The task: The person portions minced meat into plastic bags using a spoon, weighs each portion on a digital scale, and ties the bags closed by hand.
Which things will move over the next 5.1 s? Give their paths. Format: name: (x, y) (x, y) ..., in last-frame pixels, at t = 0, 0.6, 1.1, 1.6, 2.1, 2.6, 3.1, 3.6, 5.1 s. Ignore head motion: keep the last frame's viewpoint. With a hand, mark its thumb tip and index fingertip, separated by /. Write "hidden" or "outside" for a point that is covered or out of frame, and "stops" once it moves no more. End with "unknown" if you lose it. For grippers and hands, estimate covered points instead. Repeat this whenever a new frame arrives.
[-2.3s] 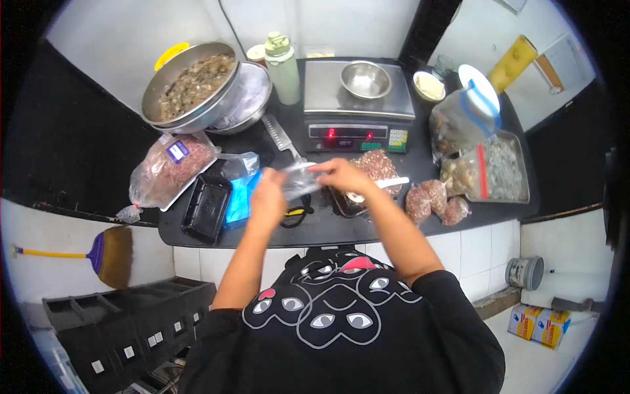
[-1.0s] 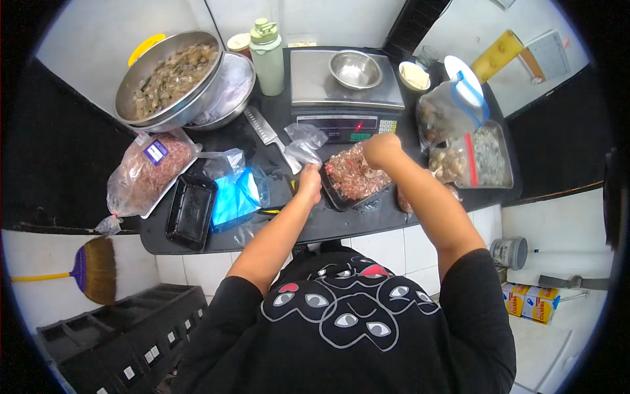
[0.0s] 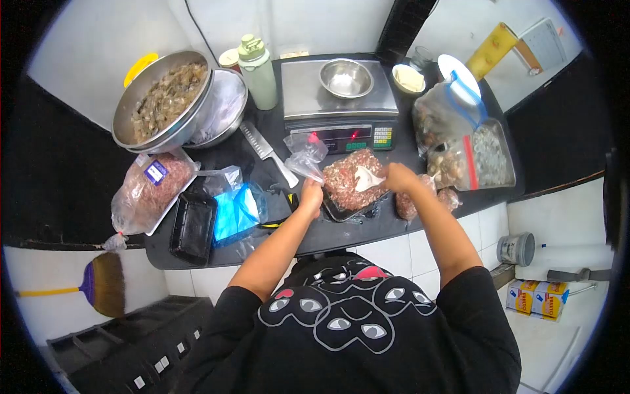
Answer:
clear plastic bag: (306, 156) (315, 152) (346, 152) (327, 135) (351, 158) (338, 163) hidden hidden (328, 172)
white plastic spoon: (368, 179) (362, 179) (370, 190) (384, 194) (392, 192) (387, 188) hidden hidden (369, 191)
left hand: (320, 177)/(321, 172) (315, 172)/(321, 168) (350, 170)/(356, 170) (306, 147)/(317, 133) (336, 173)/(348, 148) (349, 191)/(356, 158) (377, 194)/(381, 164) (378, 192)/(387, 168) (319, 186)/(321, 153)
right hand: (382, 186)/(382, 179) (371, 178)/(372, 171) (370, 198)/(370, 187) (382, 200)/(381, 189) (395, 198)/(391, 186) (391, 188)/(391, 184) (377, 177)/(378, 169) (386, 180)/(386, 168) (375, 205)/(375, 204)

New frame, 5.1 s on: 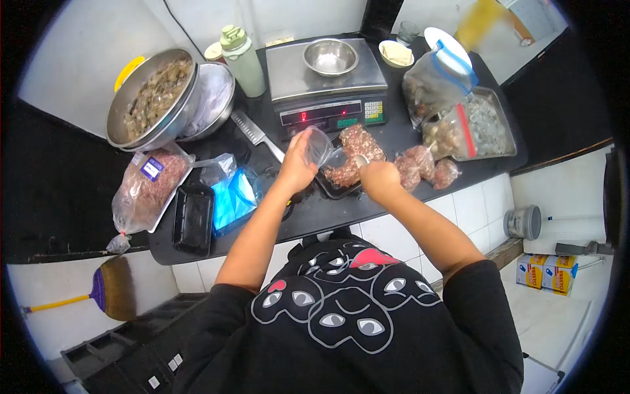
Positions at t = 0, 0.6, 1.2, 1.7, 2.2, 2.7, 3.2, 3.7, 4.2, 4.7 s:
clear plastic bag: (318, 148) (317, 145) (310, 141) (309, 145) (312, 143) (312, 157) (319, 135) (326, 43) (334, 56) (341, 56)
white plastic spoon: (361, 163) (358, 170) (352, 170) (341, 170) (370, 157) (362, 144) (349, 124) (395, 180) (408, 160) (396, 160)
left hand: (310, 163)/(309, 129) (318, 154)/(316, 131) (304, 148)/(307, 129) (306, 147)/(306, 127) (307, 153)/(309, 120) (314, 167)/(311, 125) (322, 133)/(312, 100) (337, 16)/outside (340, 64)/(331, 41) (324, 63)/(331, 48)
right hand: (370, 178)/(370, 177) (374, 170)/(375, 169) (369, 173)/(370, 171) (352, 177)/(353, 169) (392, 166)/(389, 155) (321, 153)/(321, 145) (388, 110)/(387, 103) (428, 198)/(429, 193) (434, 180)/(433, 175) (424, 180)/(422, 172)

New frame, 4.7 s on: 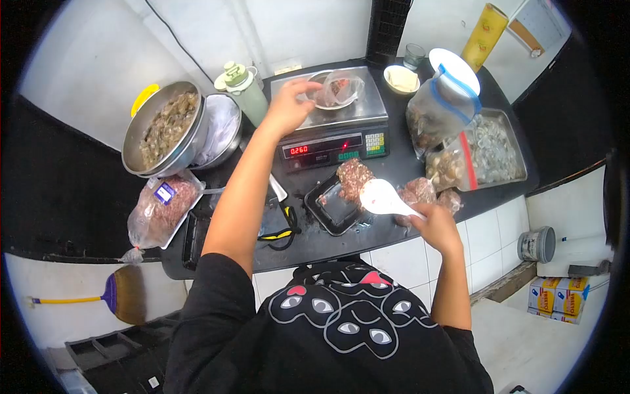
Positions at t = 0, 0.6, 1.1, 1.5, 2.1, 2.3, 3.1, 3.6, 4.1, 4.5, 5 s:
white plastic spoon: (385, 199) (371, 193) (368, 198) (363, 204) (352, 211) (375, 193) (347, 73) (364, 78) (391, 142) (372, 188) (364, 196)
left hand: (313, 104)/(320, 88) (309, 213)/(292, 193) (319, 217)/(310, 207) (319, 215)/(310, 207) (320, 225)/(303, 208) (309, 199)/(299, 184) (336, 87)/(332, 66) (327, 90)/(333, 80) (288, 110)/(292, 97) (295, 198)/(289, 181) (320, 219)/(307, 198)
right hand: (412, 219)/(412, 211) (398, 214)/(389, 202) (397, 213)/(385, 204) (390, 214)/(384, 208) (369, 222)/(361, 217) (393, 213)/(385, 203) (364, 100)/(360, 91) (380, 110)/(369, 94) (418, 180)/(406, 162) (396, 219)/(389, 199) (383, 228)/(378, 207)

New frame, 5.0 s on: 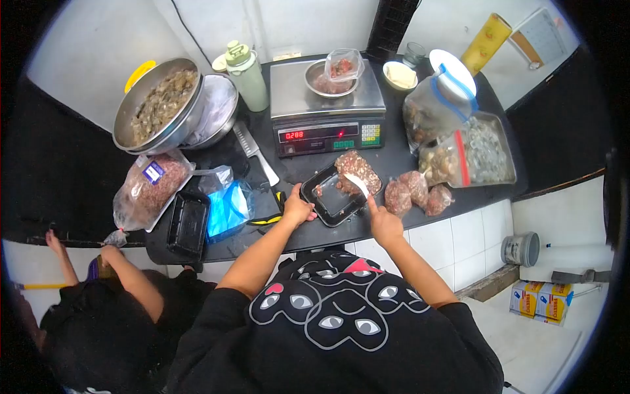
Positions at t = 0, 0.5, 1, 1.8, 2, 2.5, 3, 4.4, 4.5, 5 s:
white plastic spoon: (358, 184) (356, 181) (348, 195) (368, 177) (384, 142) (353, 60) (390, 83) (340, 194) stops
left hand: (312, 205)/(299, 184) (314, 206)/(301, 184) (316, 208)/(299, 189) (317, 161)/(317, 151) (336, 83)/(335, 70) (339, 71)/(330, 50) (331, 83)/(345, 71) (341, 73)/(342, 63) (340, 73)/(341, 62) (340, 73)/(336, 67)
right hand: (376, 218)/(372, 196) (364, 217)/(366, 197) (365, 219)/(364, 211) (390, 204)/(380, 190) (406, 171)/(395, 155) (370, 88)/(370, 71) (406, 116)/(395, 99) (375, 148)/(368, 138) (375, 100)/(368, 93) (336, 80)/(333, 74)

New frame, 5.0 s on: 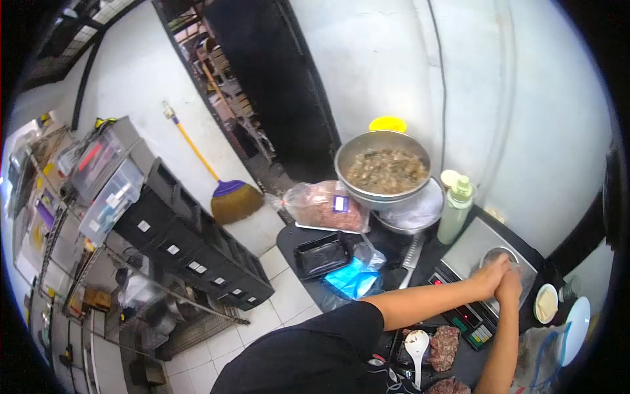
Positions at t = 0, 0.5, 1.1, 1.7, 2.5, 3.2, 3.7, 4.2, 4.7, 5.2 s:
clear plastic bag: (508, 266) (508, 269) (506, 272) (506, 278) stops
left hand: (502, 276)/(505, 268) (499, 274)/(504, 263) (503, 274)/(512, 261) (509, 278)/(500, 270) (497, 289)/(505, 285) (476, 300)/(482, 297) (401, 325)/(408, 318) (398, 330)/(402, 325) (397, 335)/(400, 330) (395, 338)/(398, 334)
right hand: (500, 274)/(504, 267) (495, 285)/(498, 280) (508, 269)/(509, 268) (521, 268)/(521, 270) (450, 353)/(454, 346) (461, 347)/(466, 340) (434, 353)/(439, 346) (414, 348)/(419, 345) (410, 347)/(411, 344) (403, 341)/(403, 343)

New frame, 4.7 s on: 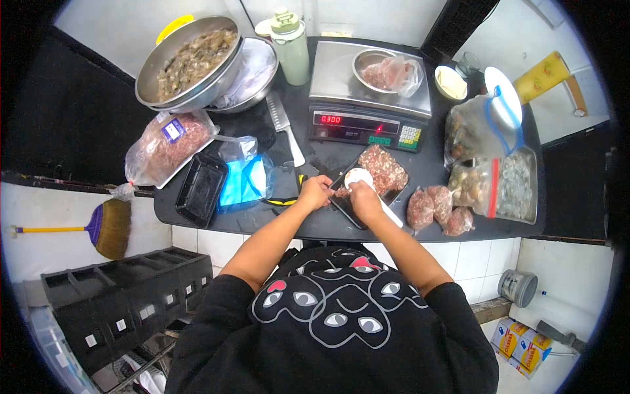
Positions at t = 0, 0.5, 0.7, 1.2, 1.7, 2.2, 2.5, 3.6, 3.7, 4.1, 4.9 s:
clear plastic bag: (393, 75) (393, 75) (393, 75) (393, 75) (393, 75) (393, 75) (393, 75) (393, 75) (393, 75) (393, 75) (393, 54)
left hand: (333, 193)/(332, 187) (334, 197)/(333, 191) (333, 194)/(333, 191) (329, 192)/(324, 186) (332, 196)/(332, 194) (330, 197)/(330, 195) (330, 200)/(329, 196) (333, 152)/(331, 146) (333, 118)/(333, 111) (391, 63)/(408, 58) (381, 29)/(373, 22)
right hand: (355, 193)/(353, 190) (344, 193)/(345, 194) (340, 195)/(342, 195) (347, 195)/(353, 193) (342, 203)/(341, 198) (340, 197)/(341, 197) (356, 191)/(357, 191) (373, 198)/(366, 193) (371, 197)/(363, 191) (430, 133)/(425, 112) (425, 46)/(430, 43)

